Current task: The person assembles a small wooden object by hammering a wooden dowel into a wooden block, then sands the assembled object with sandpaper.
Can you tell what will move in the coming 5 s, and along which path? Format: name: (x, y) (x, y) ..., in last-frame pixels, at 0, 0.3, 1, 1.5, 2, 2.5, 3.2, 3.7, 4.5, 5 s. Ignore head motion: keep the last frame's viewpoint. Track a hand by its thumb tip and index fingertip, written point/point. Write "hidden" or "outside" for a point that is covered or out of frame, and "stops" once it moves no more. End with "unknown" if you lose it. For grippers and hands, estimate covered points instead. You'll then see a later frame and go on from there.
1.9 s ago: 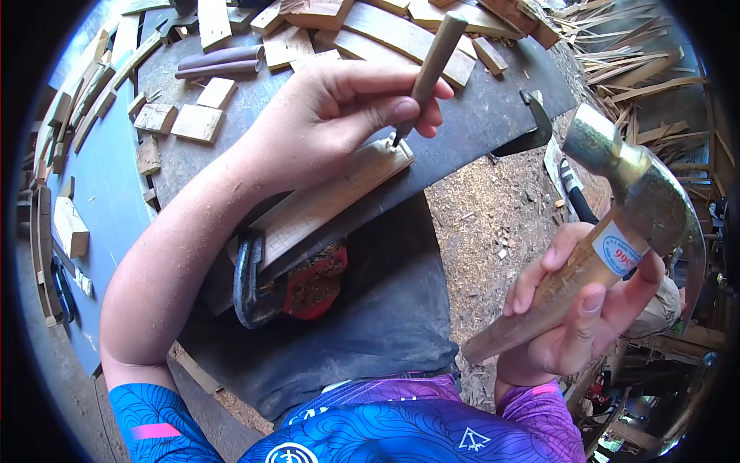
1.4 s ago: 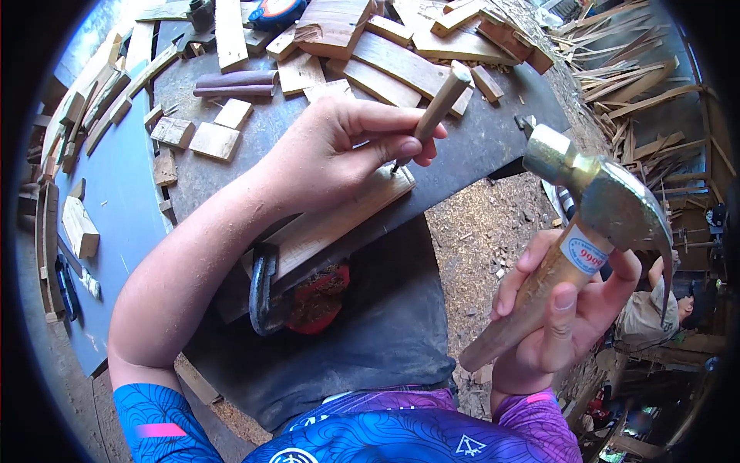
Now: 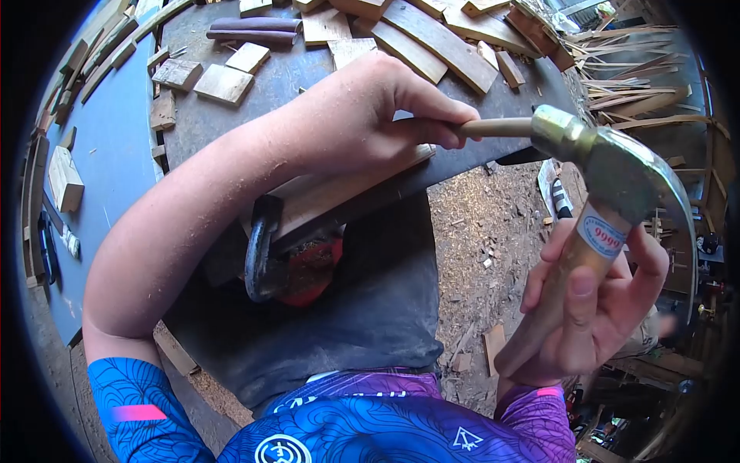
claw hammer with wooden handle: (595, 243) (595, 250) (636, 281) (625, 282) (625, 288) (587, 255) (546, 140) (453, 37) (421, 36) (424, 36)
small chisel with round wooden handle: (474, 127) (476, 130) (477, 137) (477, 140) (467, 141) (466, 137) (479, 184) stops
long pale wooden block: (341, 188) (341, 188) (341, 188) (341, 188) (341, 188) (341, 188) (364, 158) (359, 170) (368, 195) (348, 198)
thin dark metal C-clamp: (523, 155) (523, 155) (523, 155) (523, 155) (523, 155) (523, 155) (523, 155) (523, 155) (523, 155) (548, 140)
left hand: (439, 142)/(474, 127) (439, 144)/(472, 129) (440, 151)/(465, 133) (440, 152)/(464, 135) (433, 151)/(458, 134) (434, 150)/(457, 134) (401, 197)/(381, 124) (419, 190)/(381, 128) (407, 193)/(413, 153) (417, 192)/(406, 151)
right hand: (596, 272)/(643, 208) (596, 291)/(651, 227) (608, 281)/(634, 208) (605, 296)/(644, 234) (618, 300)/(628, 241) (585, 271)/(616, 213) (549, 159)/(577, 126) (420, 40)/(393, 18) (423, 43)/(414, 18) (545, 131)/(550, 131)

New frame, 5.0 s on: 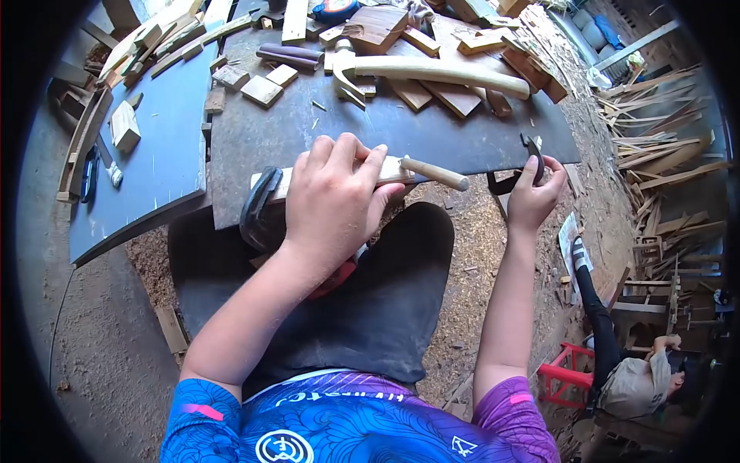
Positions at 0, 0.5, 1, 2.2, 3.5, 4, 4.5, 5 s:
long pale wooden block: (330, 179) (324, 177) (318, 178) (326, 175) (350, 174) (330, 173) (324, 175) (323, 174)
thin dark metal C-clamp: (535, 164) (458, 231) (385, 204) (384, 208) (355, 203) (368, 205) (378, 222) (368, 224)
left hand: (390, 187)/(382, 152) (366, 198)/(372, 156) (361, 205)/(374, 160) (391, 225)/(367, 158) (359, 223)/(361, 157) (356, 219)/(362, 155) (366, 233)/(368, 158) (355, 227)/(368, 158)
right hand: (534, 158)/(541, 160) (464, 230)/(470, 231) (379, 201)/(392, 200) (336, 217)/(357, 187) (353, 234)/(349, 217) (374, 221)/(359, 216) (371, 210)/(368, 189) (377, 206)/(357, 170)

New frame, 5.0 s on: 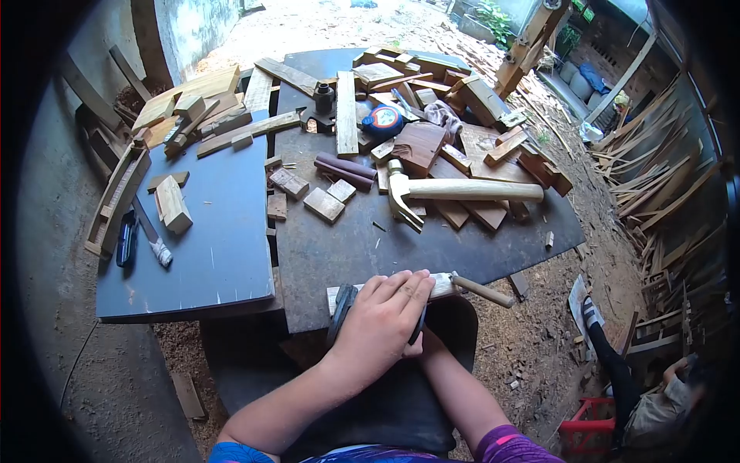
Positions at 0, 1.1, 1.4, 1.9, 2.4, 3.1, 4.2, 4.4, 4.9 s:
thin dark metal C-clamp: (417, 324) (420, 323) (429, 322) (433, 317) (436, 310) (435, 313) (431, 315) (429, 316) (423, 319)
right hand: (424, 309)/(402, 276) (428, 295)/(408, 278) (428, 301)/(419, 282) (414, 308)/(391, 285) (419, 315)/(401, 295) (409, 323)/(400, 304) (390, 317)/(391, 293) (393, 321)/(393, 292) (409, 305)/(402, 280)

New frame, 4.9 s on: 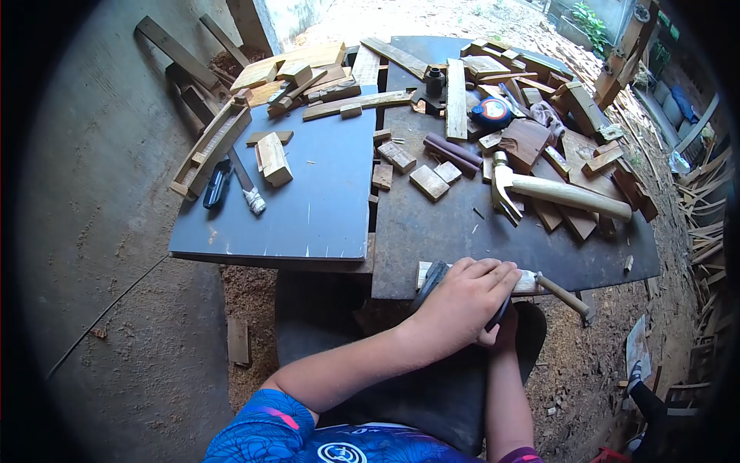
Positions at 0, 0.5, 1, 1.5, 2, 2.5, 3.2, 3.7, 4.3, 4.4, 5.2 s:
small chisel with round wooden handle: (562, 294) (562, 294) (562, 294) (562, 294) (562, 294) (562, 294) (562, 294) (562, 294) (562, 294) (563, 293) (570, 280)
thin dark metal C-clamp: (497, 315) (487, 314) (488, 314) (483, 312) (482, 285) hidden hidden hidden hidden hidden hidden
left hand: (492, 323)/(516, 270) (493, 323)/(517, 271) (489, 322)/(518, 271) (487, 314)/(519, 265) (488, 317)/(515, 265) (503, 301)/(513, 264) (505, 303)/(515, 266) (507, 299)/(517, 265) (552, 309)/(572, 283) (551, 301)/(566, 283) (561, 285)/(572, 273)
right hand: (488, 298)/(487, 272) (491, 300)/(479, 279) (475, 309)/(475, 275) (471, 315)/(476, 297) (481, 311)/(474, 295) (480, 285)/(467, 265) (485, 288)/(474, 264) (469, 289)/(481, 266) (607, 309)/(623, 288) (629, 274)/(638, 255) (541, 202)/(545, 177)

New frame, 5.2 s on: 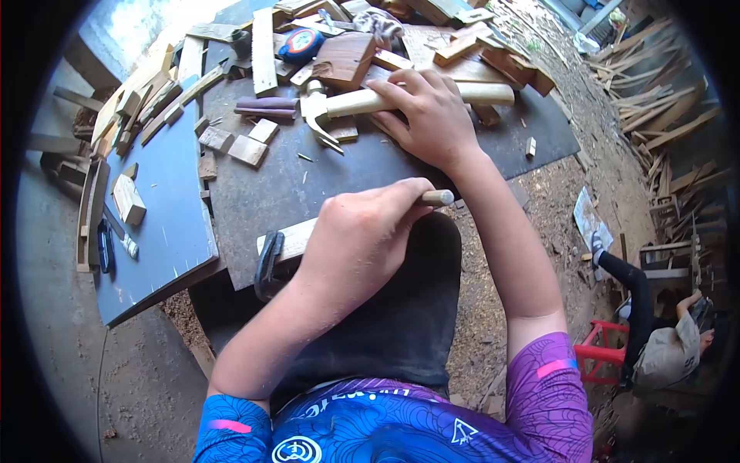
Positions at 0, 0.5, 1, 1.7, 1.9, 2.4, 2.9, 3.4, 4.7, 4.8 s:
claw hammer with wooden handle: (393, 98) (403, 96) (404, 98) (411, 93) (544, 104) (525, 265) (518, 272) (534, 242) (546, 316) (555, 337)
small chisel with round wooden handle: (425, 198) (419, 177) (376, 134) (400, 155) (410, 155) (417, 164) (412, 169) (421, 180) (425, 206) (427, 211)
left hand: (416, 208)/(425, 189) (405, 189)/(413, 186) (385, 134)/(381, 129) (399, 170)/(417, 160) (406, 176)/(427, 164) (407, 184)/(439, 165) (393, 190)/(422, 170) (400, 200)/(427, 184) (405, 216)/(434, 204) (403, 220)/(432, 207)
right hand: (380, 114)/(374, 86) (380, 114)/(378, 86) (383, 112)/(382, 88) (412, 101)/(420, 81) (522, 117)/(517, 107) (484, 308)/(562, 224) (462, 314)/(552, 227) (483, 295)/(591, 192) (496, 338)/(540, 274) (507, 350)/(550, 288)

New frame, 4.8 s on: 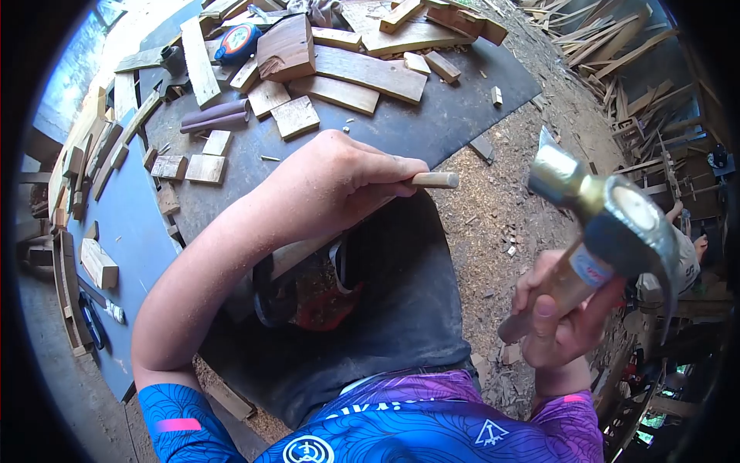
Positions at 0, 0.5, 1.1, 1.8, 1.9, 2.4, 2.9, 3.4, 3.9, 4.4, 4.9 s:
claw hammer with wooden handle: (582, 275) (551, 259) (530, 232) (514, 200) (518, 191) (528, 174) (523, 170) (534, 141) (564, 71) (548, 124) (557, 219)
small chisel with round wooden handle: (419, 181) (413, 161) (366, 123) (364, 127) (368, 128) (372, 132) (370, 129) (375, 129) (387, 133) (391, 140) (435, 218)
left hand: (395, 197)/(423, 176) (393, 179)/(413, 161) (370, 141)/(380, 123) (369, 146)/(391, 123) (369, 147)/(393, 125) (369, 151)/(389, 135) (368, 151)/(386, 134) (371, 154)/(386, 136) (375, 158)/(395, 139) (381, 164)/(399, 142) (389, 223)/(419, 202)
right hand: (541, 301)/(567, 229) (529, 291)/(580, 226) (514, 261)/(552, 204) (500, 226)/(534, 170) (505, 218)/(539, 158) (512, 203)/(553, 138) (506, 201)/(546, 134) (517, 170)/(561, 102) (587, 105)/(590, 24) (545, 178)/(569, 72) (542, 273)/(559, 172)

